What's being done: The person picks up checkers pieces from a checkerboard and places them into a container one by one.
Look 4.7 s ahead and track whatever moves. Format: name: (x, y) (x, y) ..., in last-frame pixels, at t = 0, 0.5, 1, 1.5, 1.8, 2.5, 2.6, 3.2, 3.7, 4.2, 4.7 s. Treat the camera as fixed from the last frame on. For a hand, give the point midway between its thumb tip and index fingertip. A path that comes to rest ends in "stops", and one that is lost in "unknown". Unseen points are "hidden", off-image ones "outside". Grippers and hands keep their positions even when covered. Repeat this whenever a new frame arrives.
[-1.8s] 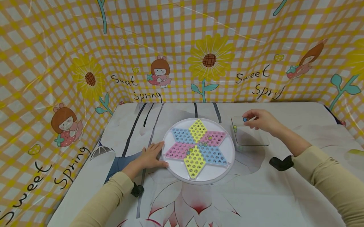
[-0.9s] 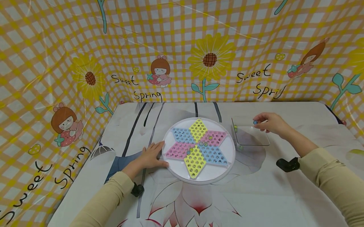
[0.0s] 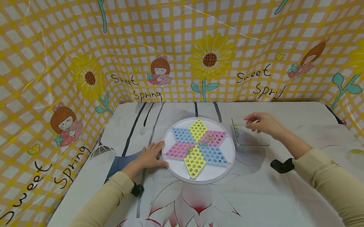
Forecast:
green glass marble: (206, 144) (206, 144) (206, 144) (206, 144) (206, 144) (206, 145) (206, 145) (206, 144) (212, 139) (218, 134) (225, 130)
right hand: (253, 123) (235, 128) (221, 136) (217, 143) (216, 145) (215, 148) (215, 148) (216, 145) (220, 139) (227, 135) (233, 131)

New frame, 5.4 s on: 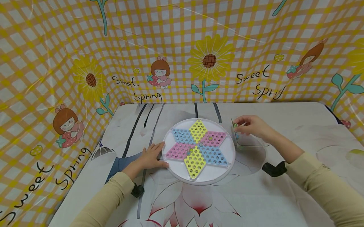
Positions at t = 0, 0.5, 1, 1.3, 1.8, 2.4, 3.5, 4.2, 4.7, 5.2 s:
green glass marble: (235, 125) (242, 126) (250, 126) (255, 127) (256, 129) (238, 141) stops
right hand: (242, 127) (249, 127) (257, 126) (261, 127) (265, 128) (256, 126) (227, 127) (219, 130) (218, 136) (219, 138)

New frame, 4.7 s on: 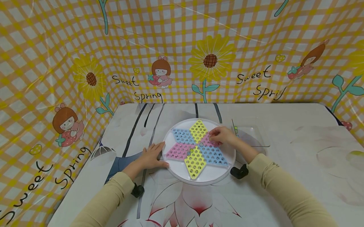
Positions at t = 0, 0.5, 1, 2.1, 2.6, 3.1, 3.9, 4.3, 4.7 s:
yellow glass marble: (211, 139) (211, 139) (211, 138) (214, 132) (220, 127) (227, 122) (243, 119) (248, 120) (252, 121)
right hand: (219, 136) (219, 139) (219, 139) (223, 132) (227, 127) (235, 122) (249, 119) (254, 120) (258, 121)

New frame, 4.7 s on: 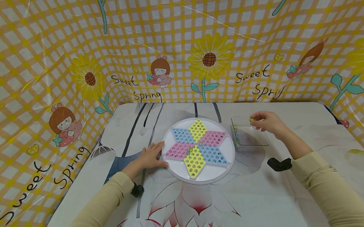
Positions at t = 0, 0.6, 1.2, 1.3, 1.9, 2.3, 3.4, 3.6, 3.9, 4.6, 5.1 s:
yellow glass marble: (252, 120) (254, 123) (238, 129) stops
right hand: (257, 120) (260, 122) (257, 121) (254, 120) (238, 122) (228, 127) (212, 139) (210, 140) (210, 142) (210, 145) (210, 145)

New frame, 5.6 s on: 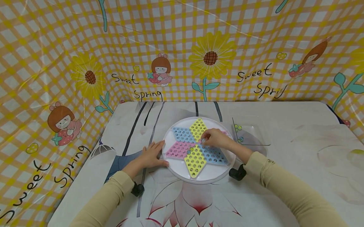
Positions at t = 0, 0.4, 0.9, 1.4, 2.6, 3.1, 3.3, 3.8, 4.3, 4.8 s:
pale clear glass marble: (203, 141) (207, 137) (215, 133) (221, 129) (238, 124) (245, 125) (247, 126) (251, 129) (240, 131) (240, 131)
right hand: (212, 142) (215, 138) (223, 133) (229, 130) (245, 125) (251, 126) (254, 126) (258, 129) (257, 128) (249, 125)

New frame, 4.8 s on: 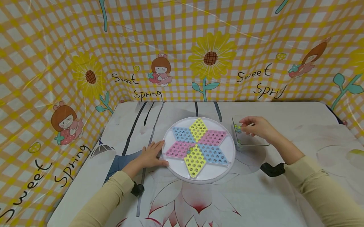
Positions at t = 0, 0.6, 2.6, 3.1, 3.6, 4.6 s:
right hand: (249, 126) (235, 125) (203, 142) (201, 147) (201, 149) (201, 150)

